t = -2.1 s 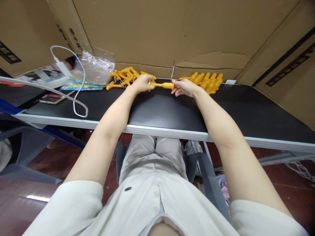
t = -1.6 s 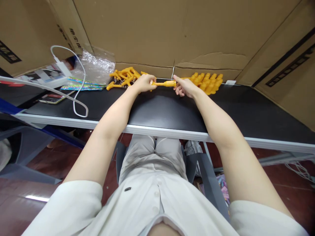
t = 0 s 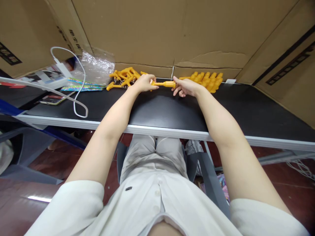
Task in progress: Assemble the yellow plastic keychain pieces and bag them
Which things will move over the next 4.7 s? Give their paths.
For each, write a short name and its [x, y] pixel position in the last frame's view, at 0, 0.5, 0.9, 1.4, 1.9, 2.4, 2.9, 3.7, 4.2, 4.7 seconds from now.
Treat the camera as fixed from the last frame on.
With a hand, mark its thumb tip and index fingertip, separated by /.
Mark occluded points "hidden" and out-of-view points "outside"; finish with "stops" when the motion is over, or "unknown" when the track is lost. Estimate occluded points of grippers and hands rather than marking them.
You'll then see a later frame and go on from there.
yellow plastic keychain assembly: [164, 84] [165, 84] [165, 85] [165, 84] [165, 85] [165, 85] [165, 85] [165, 83] [165, 82] [190, 69]
left hand: [156, 88]/[155, 84] [157, 88]/[156, 84] [157, 88]/[156, 84] [157, 89]/[155, 84] [157, 89]/[155, 85] [157, 89]/[155, 85] [157, 89]/[155, 85] [157, 89]/[156, 83] [157, 90]/[157, 82] [154, 88]/[158, 75]
right hand: [169, 74]/[170, 88] [169, 80]/[172, 86] [169, 80]/[171, 88] [169, 78]/[172, 87] [170, 73]/[172, 89] [170, 73]/[172, 89] [170, 77]/[170, 90] [170, 77]/[170, 83] [172, 79]/[172, 81] [185, 72]/[186, 68]

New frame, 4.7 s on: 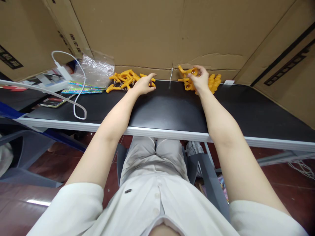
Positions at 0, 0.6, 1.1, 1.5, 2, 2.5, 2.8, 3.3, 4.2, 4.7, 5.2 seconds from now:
yellow plastic keychain assembly: [188, 71] [182, 79] stops
yellow threaded keychain piece with chain: hidden hidden hidden hidden hidden hidden [140, 80] [144, 68] [150, 68] [149, 67] [153, 73]
yellow plastic sleeve: hidden hidden hidden [198, 93] [182, 86] [182, 86] [182, 86] [181, 86] [166, 89] stops
left hand: [153, 89]/[157, 77] [153, 89]/[156, 79] [153, 88]/[156, 79] [153, 87]/[156, 82] [147, 78]/[145, 75] [144, 83]/[143, 81] [145, 86]/[144, 84] [147, 72]/[142, 64] [154, 67]/[148, 63] [153, 64]/[147, 62] [158, 73]/[151, 66]
right hand: [183, 74]/[185, 70] [182, 89]/[178, 82] [190, 80]/[191, 74] [192, 87]/[194, 83] [180, 92]/[177, 87] [178, 92]/[177, 86] [178, 92]/[177, 86] [178, 92]/[178, 82] [164, 93]/[162, 90] [162, 92]/[164, 90] [162, 91]/[165, 89]

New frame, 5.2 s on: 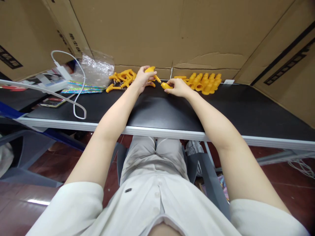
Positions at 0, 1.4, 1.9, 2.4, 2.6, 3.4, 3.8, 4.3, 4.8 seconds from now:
yellow threaded keychain piece with chain: [153, 72] [156, 84] stops
left hand: [158, 72]/[151, 65] [153, 89]/[156, 83] [153, 89]/[156, 83] stops
right hand: [162, 91]/[165, 88] [169, 90]/[173, 83] [168, 73]/[171, 87] [169, 73]/[172, 86] [169, 69]/[170, 86] [167, 75]/[171, 87] [169, 87]/[173, 82] [168, 80]/[172, 85] [169, 79]/[171, 85]

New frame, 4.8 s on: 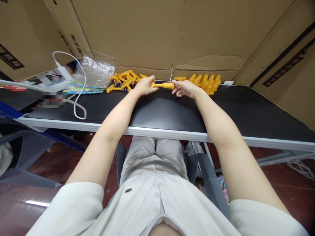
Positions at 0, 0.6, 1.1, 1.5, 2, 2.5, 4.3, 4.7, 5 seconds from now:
yellow threaded keychain piece with chain: [156, 85] [156, 85] [156, 85] [156, 85] [156, 83] [178, 74] [177, 78] stops
yellow plastic sleeve: [168, 85] [168, 85] [168, 84] [168, 85] [168, 83] [187, 76] [179, 86] hidden hidden
yellow plastic sleeve: hidden hidden hidden hidden hidden hidden hidden [176, 91] [169, 91]
left hand: [156, 90]/[155, 84] [156, 90]/[155, 84] [156, 89]/[155, 84] [156, 89]/[155, 83] [155, 89]/[156, 80] [152, 89]/[155, 74] [148, 82]/[148, 79] [143, 79]/[138, 80] [144, 88]/[140, 87]
right hand: [169, 80]/[171, 86] [169, 78]/[172, 86] [167, 78]/[170, 87] [168, 82]/[169, 85] [168, 82]/[170, 82] [177, 80]/[180, 74] unknown

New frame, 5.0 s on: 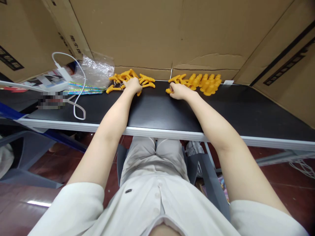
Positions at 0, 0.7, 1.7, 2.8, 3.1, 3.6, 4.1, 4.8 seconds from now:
yellow threaded keychain piece with chain: [134, 77] [140, 77] [139, 67] [154, 82] stops
yellow plastic sleeve: [169, 90] [168, 91] [169, 91] [168, 86] [168, 86] [168, 86] [167, 85] [167, 82]
left hand: [144, 88]/[139, 87] [145, 82]/[145, 73] [153, 62]/[149, 61] [151, 90]/[154, 79] [152, 88]/[155, 85] stops
right hand: [172, 94]/[169, 91] [172, 94]/[169, 92] [172, 94]/[170, 92] [168, 91]/[165, 87] [168, 90]/[165, 87] [167, 90]/[165, 85] [167, 92]/[170, 83] [165, 83]/[171, 84]

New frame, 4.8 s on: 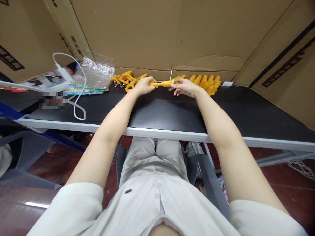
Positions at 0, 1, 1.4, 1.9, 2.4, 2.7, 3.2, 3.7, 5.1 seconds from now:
right hand: [165, 84]/[171, 84] [165, 73]/[171, 87] [165, 74]/[170, 88] [165, 85]/[171, 82] [165, 81]/[169, 85] [165, 83]/[167, 85] [164, 88]/[163, 85] [161, 88]/[167, 87] [160, 84]/[168, 86]

